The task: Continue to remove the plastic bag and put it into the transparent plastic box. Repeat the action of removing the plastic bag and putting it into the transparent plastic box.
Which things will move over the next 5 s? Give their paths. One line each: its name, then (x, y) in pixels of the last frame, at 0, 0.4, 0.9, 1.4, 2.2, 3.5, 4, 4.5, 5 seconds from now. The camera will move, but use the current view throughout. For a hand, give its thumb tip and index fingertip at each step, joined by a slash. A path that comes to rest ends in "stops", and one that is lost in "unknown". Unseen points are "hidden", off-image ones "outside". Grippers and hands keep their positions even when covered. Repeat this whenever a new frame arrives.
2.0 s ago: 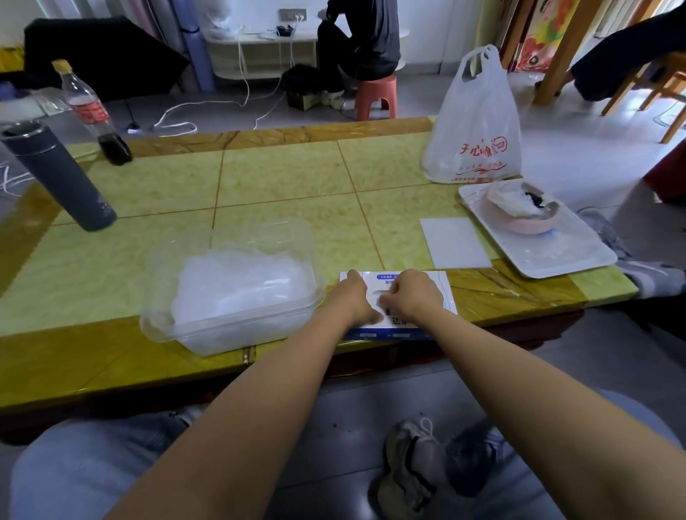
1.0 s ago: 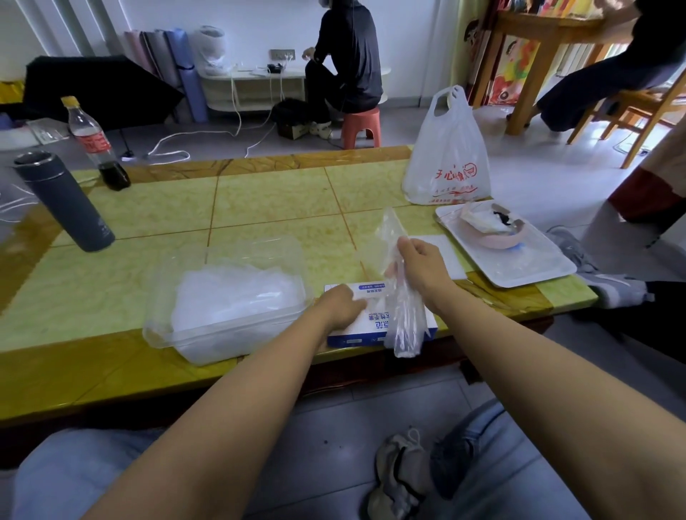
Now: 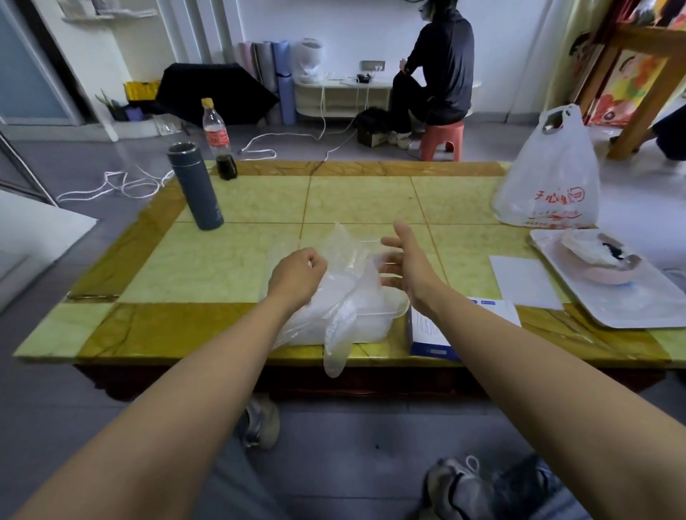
clear plastic glove: hidden hidden hidden hidden hidden (491, 298) (477, 301) (377, 278) (344, 273)
left hand: (318, 258)/(318, 273) (329, 252)/(332, 258) (349, 270)/(345, 265) (322, 318)/(307, 284) (461, 316)/(453, 299) (449, 339)/(433, 309) (470, 285)/(461, 286) (365, 270)/(381, 259) (322, 244)/(314, 251)
right hand: (388, 229)/(377, 245) (380, 245)/(369, 235) (360, 298)/(349, 283) (362, 308)/(362, 298) (483, 292)/(476, 300) (514, 265)/(497, 277) (489, 276)/(479, 259) (457, 242)/(435, 251) (384, 248)/(390, 251)

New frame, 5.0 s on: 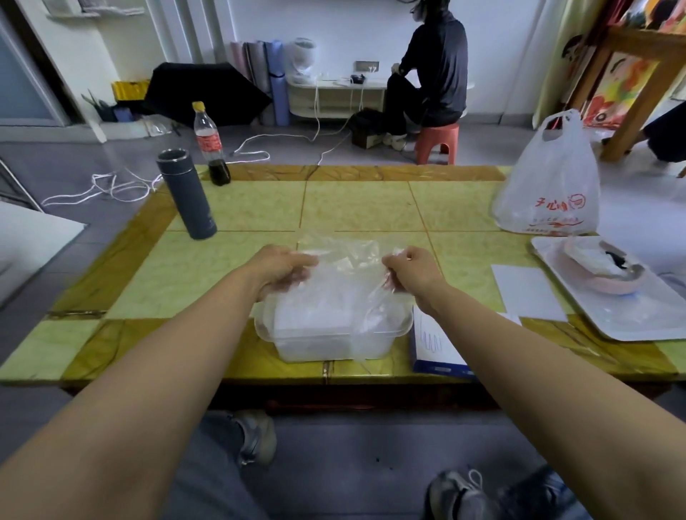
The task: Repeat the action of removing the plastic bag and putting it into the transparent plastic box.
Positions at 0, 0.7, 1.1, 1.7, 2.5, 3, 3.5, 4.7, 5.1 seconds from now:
clear plastic glove: (345, 289) (328, 294) (332, 298) (336, 308) hidden hidden hidden hidden hidden
clear plastic glove: hidden hidden hidden hidden hidden hidden hidden (488, 294) (416, 291)
left hand: (321, 259)/(313, 266) (292, 296)/(296, 276) (298, 279)/(306, 255) (308, 330)/(311, 294) (382, 272)/(381, 281) (447, 340)/(433, 312) (449, 350)/(425, 310) (451, 296)/(463, 317) (389, 270)/(392, 273)
right hand: (386, 262)/(393, 266) (367, 264)/(380, 237) (356, 312)/(358, 308) (364, 320)/(367, 317) (423, 276)/(418, 285) (465, 337)/(478, 349) (458, 321)/(466, 327) (506, 270)/(504, 271) (432, 275)/(440, 262)

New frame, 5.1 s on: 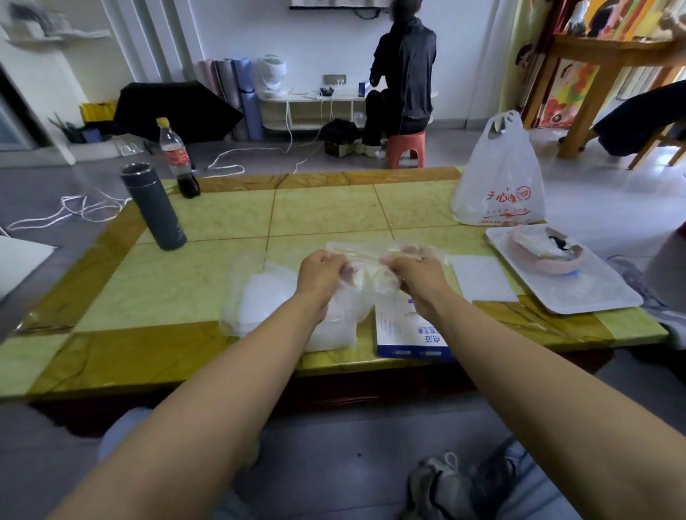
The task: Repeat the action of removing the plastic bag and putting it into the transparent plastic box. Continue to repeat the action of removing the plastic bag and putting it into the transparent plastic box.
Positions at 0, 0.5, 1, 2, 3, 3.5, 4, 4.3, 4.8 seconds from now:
clear plastic glove: (370, 279) (295, 295) (304, 295) (308, 303) hidden hidden hidden hidden hidden
left hand: (343, 261)/(345, 263) (274, 268)/(300, 266) (281, 288)/(268, 282) (299, 299)/(293, 290) (317, 245)/(318, 254) (410, 334)/(389, 303) (409, 336)/(385, 304) (409, 337)/(383, 301) (410, 336)/(379, 297)
right hand: (383, 263)/(392, 252) (335, 227)/(314, 256) (331, 265)/(333, 266) (330, 314)/(316, 306) (364, 255)/(357, 261) (428, 319)/(438, 329) (412, 313)/(418, 311) (420, 308)/(427, 311) (421, 293)/(427, 297)

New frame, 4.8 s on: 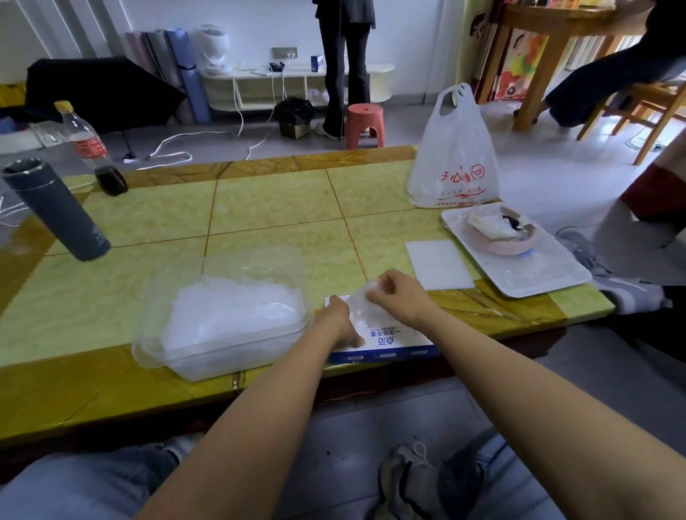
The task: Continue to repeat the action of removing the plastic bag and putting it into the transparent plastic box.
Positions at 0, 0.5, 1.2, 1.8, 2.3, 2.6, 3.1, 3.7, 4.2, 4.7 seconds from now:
clear plastic glove: (364, 305) (390, 270) (260, 276) (214, 291) (231, 304) (237, 307) (248, 312) (243, 313) hidden hidden
left hand: (363, 338)/(329, 297) (358, 301)/(363, 311) (220, 237)/(228, 254) (174, 239)/(186, 266) (214, 291)/(208, 294) (220, 313)/(208, 306) (239, 314)/(230, 296) (200, 313)/(204, 314) (340, 283)/(347, 275) (353, 331)/(342, 309)
right hand: (370, 292)/(378, 296) (382, 258)/(396, 267) (292, 236)/(300, 242) (248, 262)/(256, 261) (262, 258)/(271, 233) (261, 311)/(257, 296) (280, 323)/(267, 305) (271, 322)/(269, 308) (385, 285)/(384, 294) (366, 317)/(382, 307)

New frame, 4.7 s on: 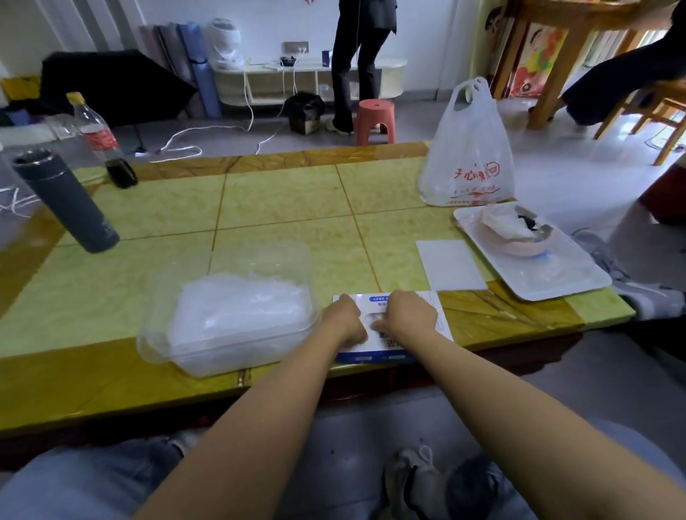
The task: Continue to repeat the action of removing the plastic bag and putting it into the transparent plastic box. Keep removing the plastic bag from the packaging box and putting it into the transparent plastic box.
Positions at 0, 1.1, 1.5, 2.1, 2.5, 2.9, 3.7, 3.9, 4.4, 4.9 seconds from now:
clear plastic glove: hidden (399, 290) (389, 317) (307, 338) (249, 299) (247, 296) (236, 309) (253, 310) (253, 310) hidden
left hand: (362, 331)/(350, 308) (356, 321)/(352, 318) (379, 275)/(373, 294) (309, 293)/(310, 287) (216, 284)/(218, 288) (193, 279)/(185, 269) (265, 280)/(269, 280) (224, 329)/(219, 291) (209, 324)/(211, 317) (354, 281)/(356, 275)
right hand: (375, 317)/(392, 307) (407, 257)/(415, 267) (380, 296)/(397, 289) (325, 282)/(322, 294) (283, 256)/(291, 262) (272, 244)/(286, 227) (284, 326)/(277, 314) (293, 317)/(280, 297) (281, 319)/(285, 307) (380, 276)/(381, 286)

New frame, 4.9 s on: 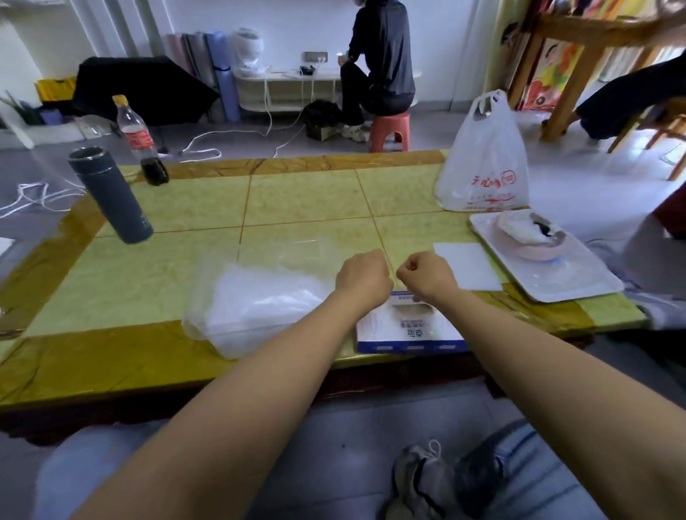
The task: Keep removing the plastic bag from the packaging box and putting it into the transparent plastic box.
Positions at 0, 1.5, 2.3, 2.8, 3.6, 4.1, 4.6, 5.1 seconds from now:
clear plastic glove: hidden (419, 283) (374, 294) (306, 304) (279, 286) (276, 296) (288, 300) (277, 299)
left hand: (378, 273)/(380, 269) (384, 318)/(361, 298) (359, 269)/(359, 273) (294, 277)/(290, 281) (237, 267)/(241, 278) (253, 296)/(246, 286) (262, 310)/(248, 286) (247, 308)/(241, 300)
right hand: (402, 271)/(403, 280) (420, 268)/(433, 274) (377, 292)/(385, 276) (313, 278)/(311, 291) (313, 238)/(326, 222) (298, 304)/(296, 302) (315, 308)/(307, 305) (302, 309)/(304, 313)

